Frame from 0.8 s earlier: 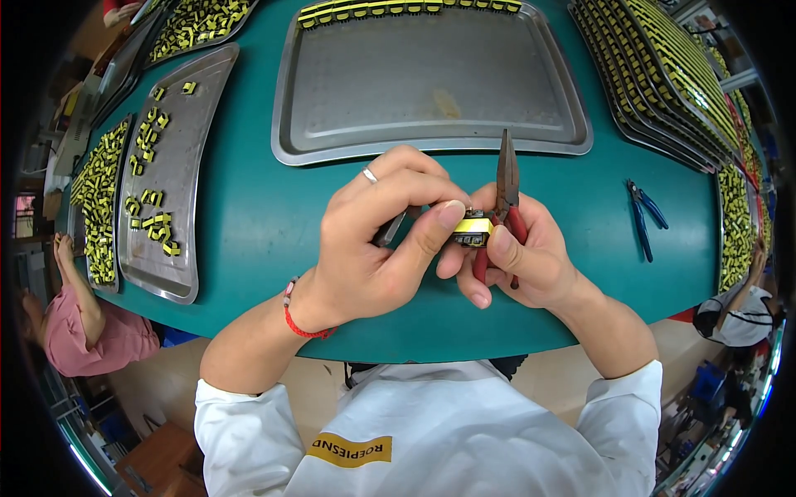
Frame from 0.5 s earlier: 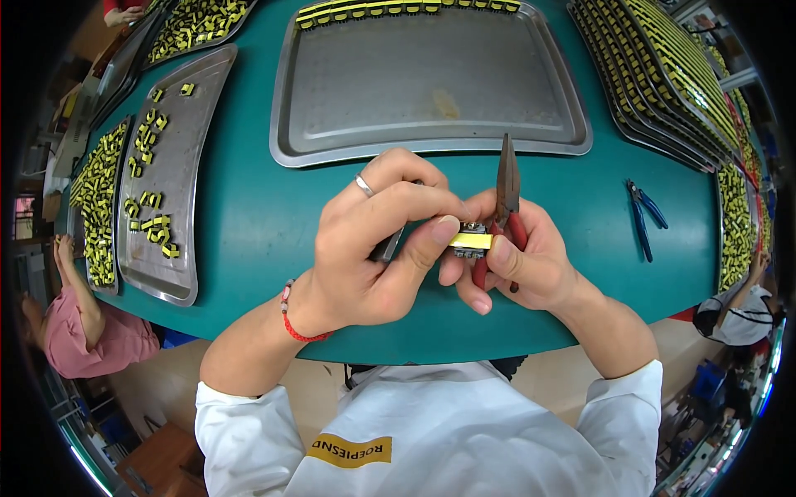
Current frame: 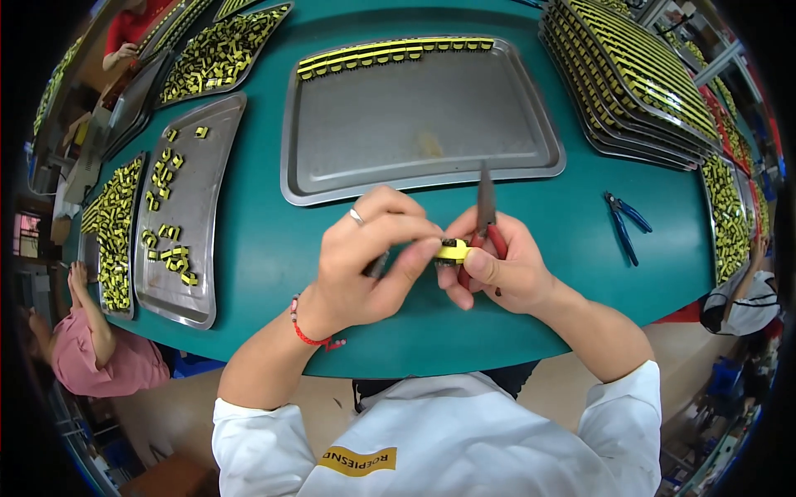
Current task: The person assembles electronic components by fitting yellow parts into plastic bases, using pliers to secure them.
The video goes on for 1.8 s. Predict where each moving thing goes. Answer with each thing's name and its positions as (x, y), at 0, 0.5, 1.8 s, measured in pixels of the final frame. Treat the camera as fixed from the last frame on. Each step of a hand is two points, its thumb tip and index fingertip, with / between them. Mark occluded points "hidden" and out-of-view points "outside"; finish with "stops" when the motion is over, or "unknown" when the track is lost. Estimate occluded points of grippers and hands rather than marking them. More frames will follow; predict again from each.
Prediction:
small yellow and black electronic component: (451, 252) (468, 261) (424, 215)
red-handled needle-nose pliers: (485, 229) (512, 299) (454, 288)
dark flat metal tool: (378, 262) (399, 264) (386, 241)
left hand: (431, 243)/(434, 231) (453, 257)/(459, 239) (432, 233)/(421, 194)
right hand: (470, 259)/(449, 240) (448, 282)/(483, 264) (478, 329)/(431, 315)

